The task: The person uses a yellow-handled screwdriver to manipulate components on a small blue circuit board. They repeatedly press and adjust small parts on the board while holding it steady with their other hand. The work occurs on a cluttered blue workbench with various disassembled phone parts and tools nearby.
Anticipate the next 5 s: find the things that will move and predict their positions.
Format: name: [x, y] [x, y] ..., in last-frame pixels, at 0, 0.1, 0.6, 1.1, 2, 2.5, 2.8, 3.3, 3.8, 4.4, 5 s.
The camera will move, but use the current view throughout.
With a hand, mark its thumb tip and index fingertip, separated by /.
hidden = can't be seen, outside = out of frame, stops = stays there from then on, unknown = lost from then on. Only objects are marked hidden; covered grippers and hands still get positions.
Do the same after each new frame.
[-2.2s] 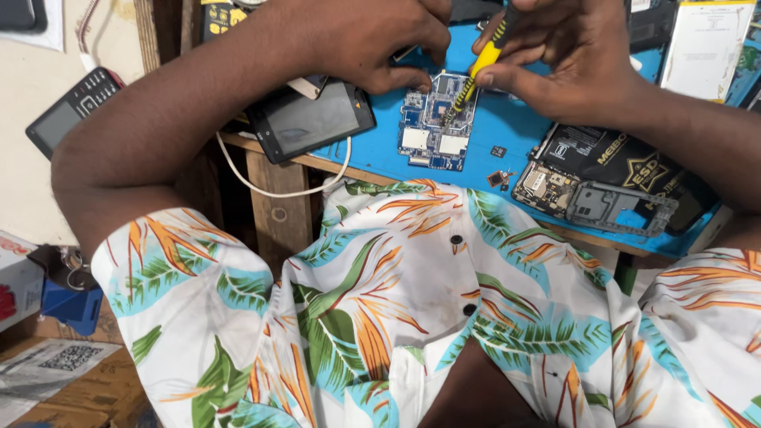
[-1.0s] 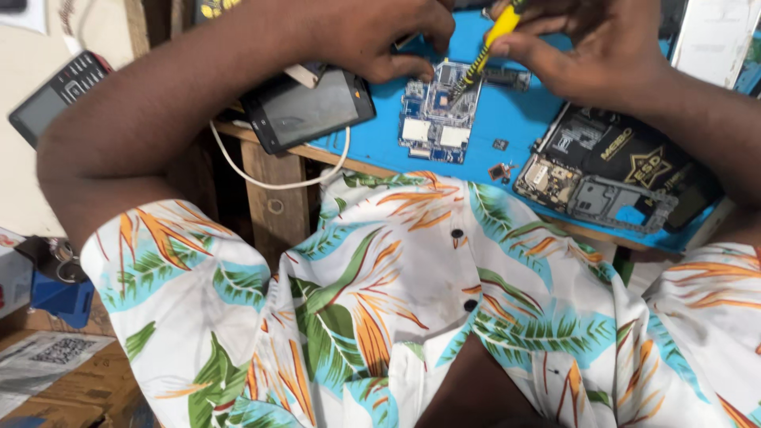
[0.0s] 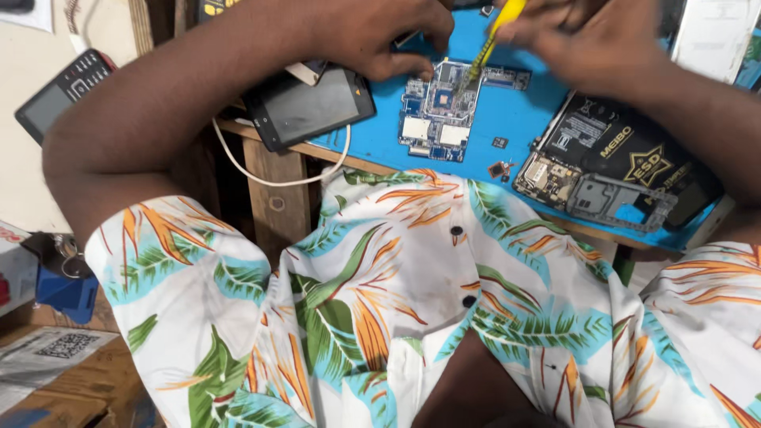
yellow-handled screwdriver: [507, 17] [504, 29] outside outside [480, 49] [500, 25] [501, 19] [495, 20] [494, 2] outside outside
small blue circuit board: [439, 111] [442, 118] [442, 104] [439, 100] [434, 100] [435, 101] [436, 98] [434, 98] [434, 98] [444, 79] [444, 79]
wooden work tray with blue mat: [499, 99] [499, 99] [499, 99] [499, 99] [499, 99] [499, 99] [499, 99] [499, 99] [499, 99] [539, 33] [541, 17]
left hand: [432, 87]/[442, 57] [422, 85]/[431, 55] [417, 72]/[428, 40] [415, 72]/[423, 36] [414, 73]/[421, 40] [412, 74]/[421, 39] [414, 73]/[423, 38] [413, 73]/[421, 36] [411, 73]/[422, 37] outside outside
right hand: [516, 40]/[525, 24] [514, 49]/[519, 3] [512, 24]/outside outside [478, 77]/[504, 47] [507, 40]/[542, 3] [500, 46]/outside [484, 54]/[517, 2] [490, 45]/outside [552, 12]/outside outside

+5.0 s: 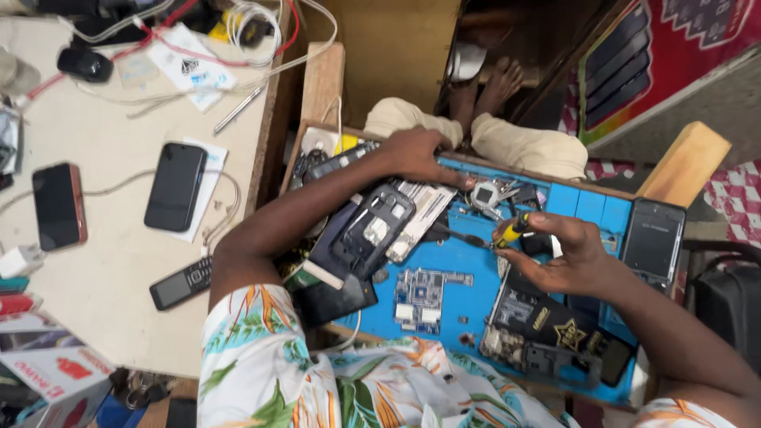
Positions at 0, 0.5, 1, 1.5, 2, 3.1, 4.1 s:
yellow-handled screwdriver: [512, 232] [527, 230] [560, 229] [517, 206] [521, 214] [504, 232] [446, 248]
wooden work tray with blue mat: [478, 262] [481, 251] [476, 248] [472, 244] [471, 244] [469, 238] [469, 238]
left hand: [466, 191]/[442, 152] [467, 189]/[445, 158] [465, 189]/[444, 164] [456, 192]/[443, 166] [449, 196]/[435, 160] [451, 226]/[444, 206] [419, 248]/[414, 217]
right hand: [506, 258]/[529, 216] [515, 259]/[550, 205] [542, 252]/[584, 207] [509, 222]/[526, 184] [509, 232]/[534, 195] [490, 249]/[522, 215] [440, 264]/[449, 229]

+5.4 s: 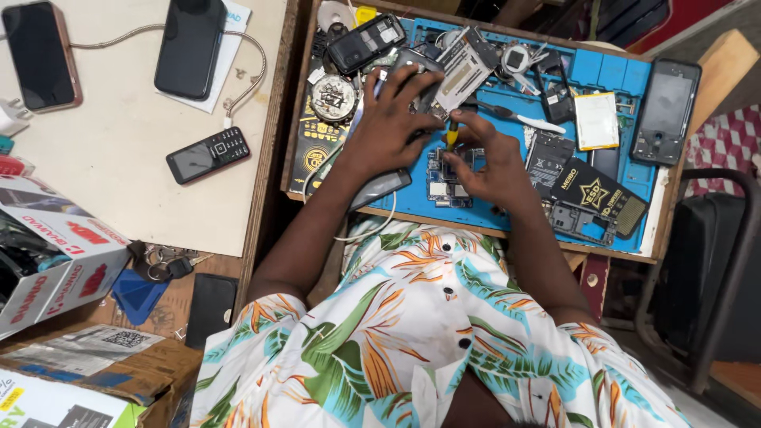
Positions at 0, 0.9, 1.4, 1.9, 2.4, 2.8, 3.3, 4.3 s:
yellow-handled screwdriver: [452, 136] [456, 141] [463, 138] [458, 141] [457, 144] [465, 152] stops
left hand: [426, 143]/[437, 129] [431, 160]/[434, 146] [427, 155]/[433, 146] [428, 157]/[432, 145] [436, 144]/[451, 122] [427, 166]/[439, 143] stops
right hand: [442, 157]/[454, 112] [448, 154]/[461, 117] [450, 157]/[471, 126] [460, 154]/[470, 132] [454, 154]/[470, 137] [472, 154]/[482, 137] [458, 160]/[479, 135] [460, 162]/[485, 140]

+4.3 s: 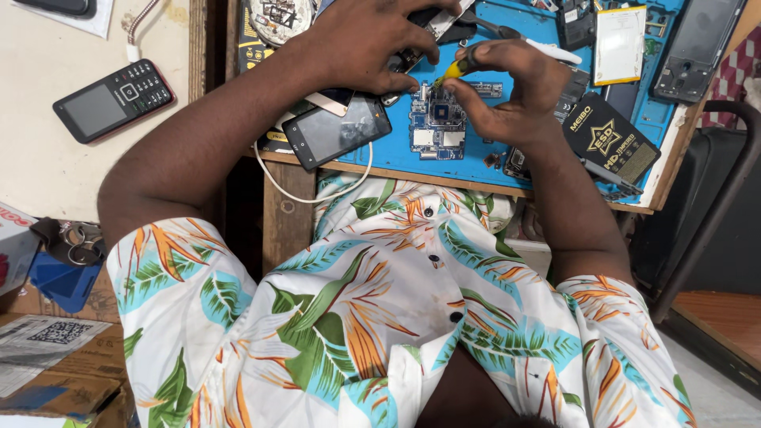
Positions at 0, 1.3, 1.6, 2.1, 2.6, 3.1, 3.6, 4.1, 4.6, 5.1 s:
yellow-handled screwdriver: [454, 70] [450, 69] [452, 68] [449, 63] [445, 69] [452, 67] [457, 59] [441, 39] [449, 55] [448, 69]
left hand: [409, 90]/[426, 61] [407, 91]/[423, 63] [404, 82]/[422, 57] [405, 80]/[423, 55] [403, 79]/[422, 56] [406, 80]/[424, 54] [409, 82]/[427, 48] [412, 74]/[434, 30] [404, 77]/[421, 41] [406, 76]/[422, 40]
right hand: [449, 82]/[483, 51] [443, 84]/[473, 52] [442, 84]/[476, 49] [440, 82]/[476, 39] [436, 90]/[472, 50] [441, 89]/[476, 49] [446, 74]/[475, 12] [436, 73]/outside [442, 79]/[468, 16] [439, 84]/[471, 50]

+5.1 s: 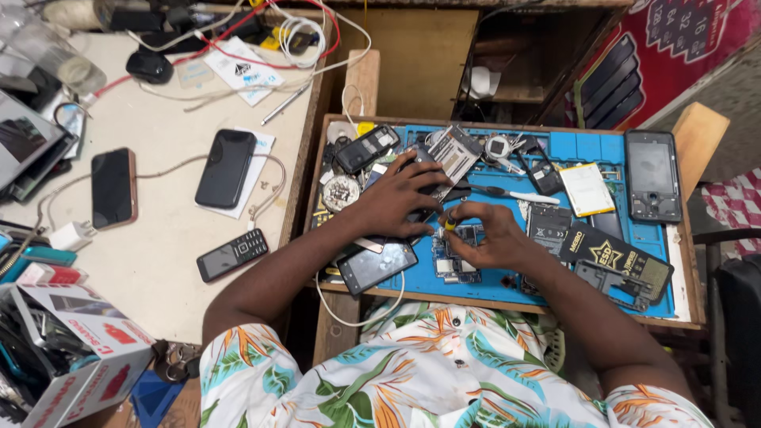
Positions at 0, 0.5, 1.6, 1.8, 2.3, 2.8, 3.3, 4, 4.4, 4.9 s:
yellow-handled screwdriver: [449, 224] [446, 224] [442, 212] stops
left hand: [427, 233]/[435, 211] [425, 232]/[435, 210] [425, 225]/[443, 198] stops
right hand: [448, 235]/[459, 210] [444, 241]/[442, 210] [440, 229]/[434, 192] stops

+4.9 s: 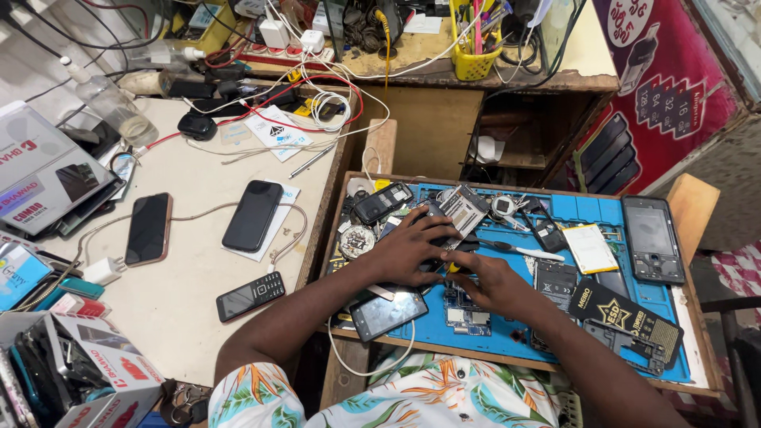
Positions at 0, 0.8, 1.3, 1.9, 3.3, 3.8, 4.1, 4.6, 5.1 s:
yellow-handled screwdriver: [453, 266] [457, 267] [459, 270] [461, 272] [465, 276] [467, 278] [472, 277] stops
left hand: [438, 282]/[452, 258] [437, 282]/[454, 254] [440, 287]/[452, 257] [439, 287]/[444, 263] [436, 305]/[448, 266] [437, 300]/[447, 269] [440, 303]/[446, 275] [438, 309]/[447, 279] [435, 309]/[444, 283]
right hand: [454, 284]/[448, 254] [456, 284]/[447, 249] [459, 285]/[450, 249] [458, 285]/[450, 251] [461, 291]/[452, 255] [463, 293]/[452, 258] [471, 291]/[460, 258] stops

